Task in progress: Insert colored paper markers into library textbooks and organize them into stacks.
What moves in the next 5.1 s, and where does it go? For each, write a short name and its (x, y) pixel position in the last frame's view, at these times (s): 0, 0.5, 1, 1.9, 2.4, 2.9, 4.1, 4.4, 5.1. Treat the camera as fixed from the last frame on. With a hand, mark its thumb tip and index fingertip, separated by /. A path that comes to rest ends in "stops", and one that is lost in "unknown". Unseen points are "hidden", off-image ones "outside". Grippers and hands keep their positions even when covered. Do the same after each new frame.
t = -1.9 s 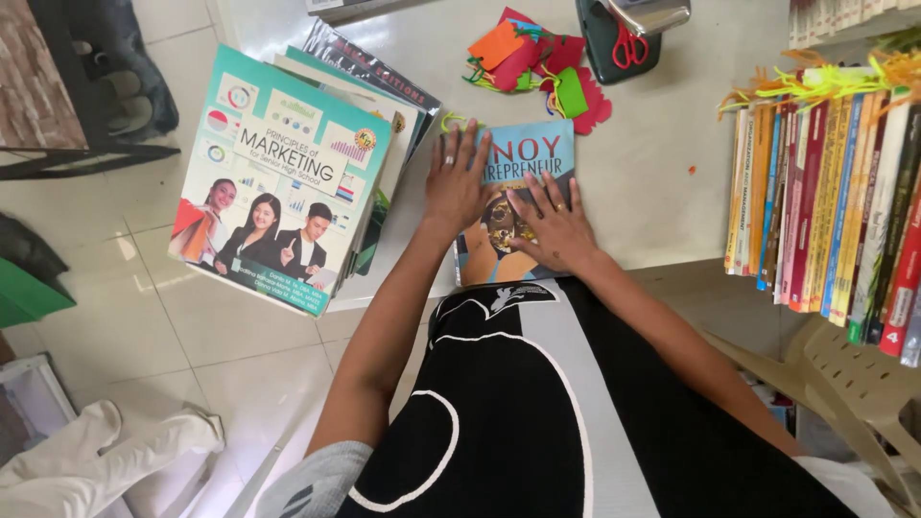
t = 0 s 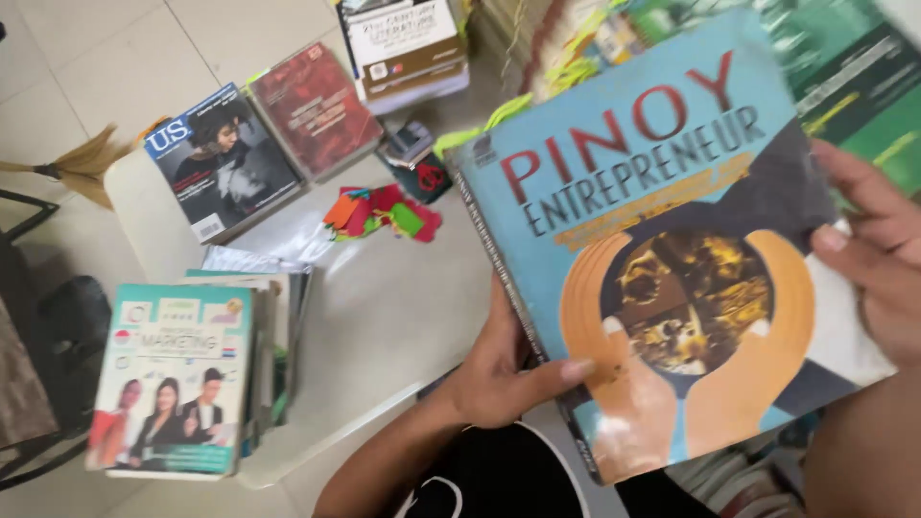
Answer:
blue Pinoy Entrepreneur book: (669, 245) outside outside hidden hidden hidden hidden hidden hidden
teal Principles of Marketing book: (173, 378) (173, 378) (173, 378) (173, 378) (114, 286) (141, 288) (341, 253) (328, 246) (332, 252)
green paper marker with yarn: (406, 219) (406, 219) (406, 219) (406, 219) (406, 219) (406, 219) (406, 219) (406, 219) (399, 184)
left hand: (584, 362)/(547, 238) outside (909, 68)/(779, 8) (352, 338)/(325, 291) (157, 330)/(97, 315) (184, 347)/(127, 335) (404, 313)/(373, 278) (394, 290)/(379, 272) (320, 308)/(327, 333)

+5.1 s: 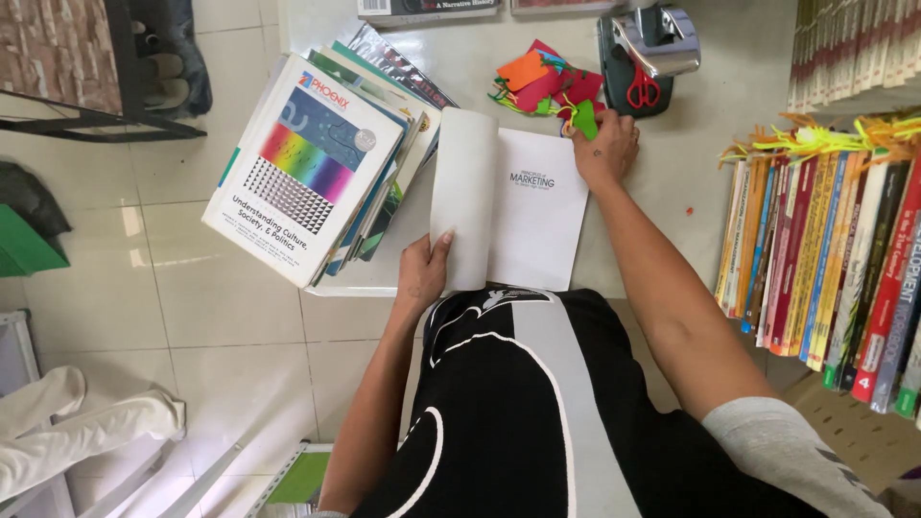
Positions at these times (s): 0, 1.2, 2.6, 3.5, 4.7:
green paper marker with yarn: (584, 119) (582, 122) (562, 134) (532, 146) (500, 134)
right hand: (574, 128)/(595, 119) (572, 126)/(592, 113) (516, 190)/(528, 150) (522, 172)/(540, 133) (492, 190)/(493, 142)

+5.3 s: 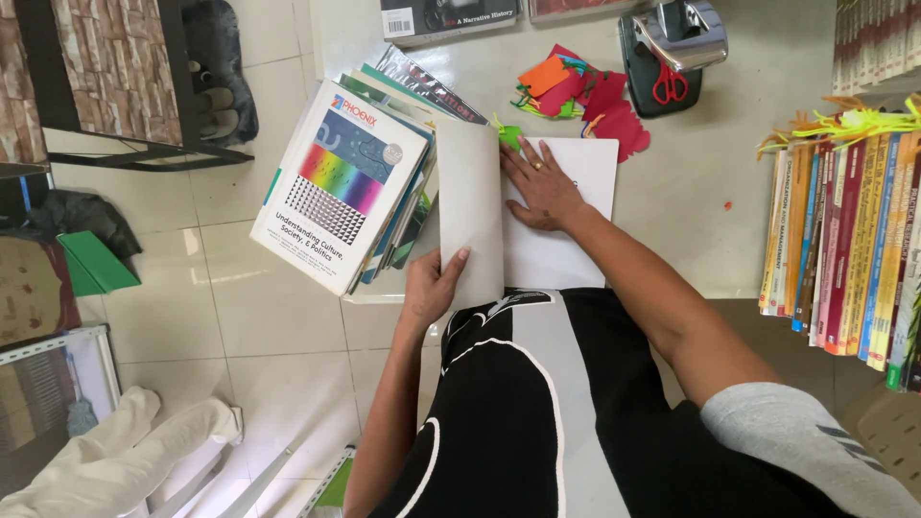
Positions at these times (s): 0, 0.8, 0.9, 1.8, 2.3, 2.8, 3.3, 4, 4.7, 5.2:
teal Principles of Marketing book: (530, 213) (555, 210) (555, 215) (552, 213) (549, 205) (538, 220) (584, 250) hidden outside outside
green paper marker with yarn: (508, 137) (518, 127) (518, 132) (506, 129) (499, 126) (498, 134) (551, 96) hidden hidden hidden
left hand: (466, 250)/(467, 256) (510, 123)/(512, 115) (512, 124)/(506, 122) (504, 132)/(498, 131) (513, 231)/(474, 205) (508, 238)/(502, 218) (533, 259)/(537, 214) outside outside outside
right hand: (510, 206)/(503, 153) (564, 248)/(573, 205) (563, 255)/(564, 212) (558, 257)/(559, 214) (582, 222)/(619, 189) (592, 235)/(606, 203) (633, 273)/(663, 223) unknown

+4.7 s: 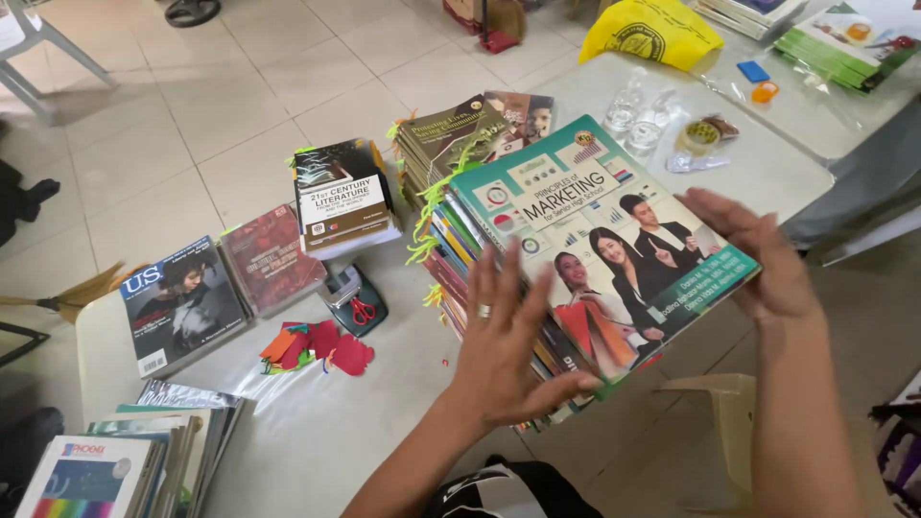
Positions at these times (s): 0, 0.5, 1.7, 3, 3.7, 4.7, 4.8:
teal Principles of Marketing book: (602, 248) (581, 240) (589, 223) hidden hidden hidden hidden
white Phoenix Understanding Culture book: (83, 486) (83, 486) (83, 486) (136, 430) (158, 430) (330, 386) (334, 385)
green paper marker with yarn: (458, 170) (451, 167) (463, 151) hidden hidden hidden hidden
red paper marker with yarn: (351, 355) (351, 355) (351, 355) (351, 355) (351, 355) (351, 355) (388, 313)
left hand: (591, 373)/(529, 256) (602, 383)/(595, 322) (624, 402)/(626, 372) (167, 487)/(116, 478) (191, 486)/(163, 493) (407, 449)/(387, 391) (413, 449)/(387, 387)
right hand: (761, 214)/(687, 195) (748, 238)/(687, 229) (734, 313)/(751, 286) (232, 464)/(239, 461) (265, 434)/(281, 418) (412, 342)/(420, 323) (415, 330)/(425, 308)

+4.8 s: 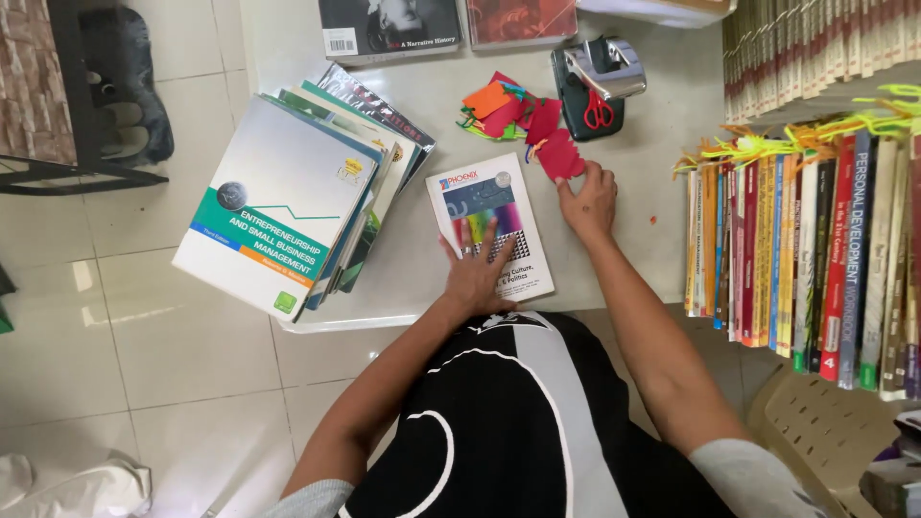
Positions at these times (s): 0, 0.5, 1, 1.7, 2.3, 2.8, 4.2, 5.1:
white Phoenix Understanding Culture book: (491, 230) (506, 228) (513, 218) (463, 229) (500, 230) (516, 222) (481, 230) (488, 227)
red paper marker with yarn: (560, 157) (568, 165) (587, 165) (576, 186) (601, 196) (607, 188) (491, 176) (491, 197)
left hand: (517, 310)/(512, 236) (513, 304)/(519, 229) (479, 285)/(472, 278) (437, 304)/(436, 305) (464, 264)/(464, 256) (494, 272)/(480, 275) (461, 235)/(455, 221) (477, 180)/(468, 174)
right hand: (558, 181)/(584, 162) (575, 180)/(597, 169) (562, 206)/(588, 172) (581, 185)/(601, 163) (613, 192)/(625, 195) (617, 187)/(624, 190) (473, 237)/(479, 191) (481, 257)/(481, 219)

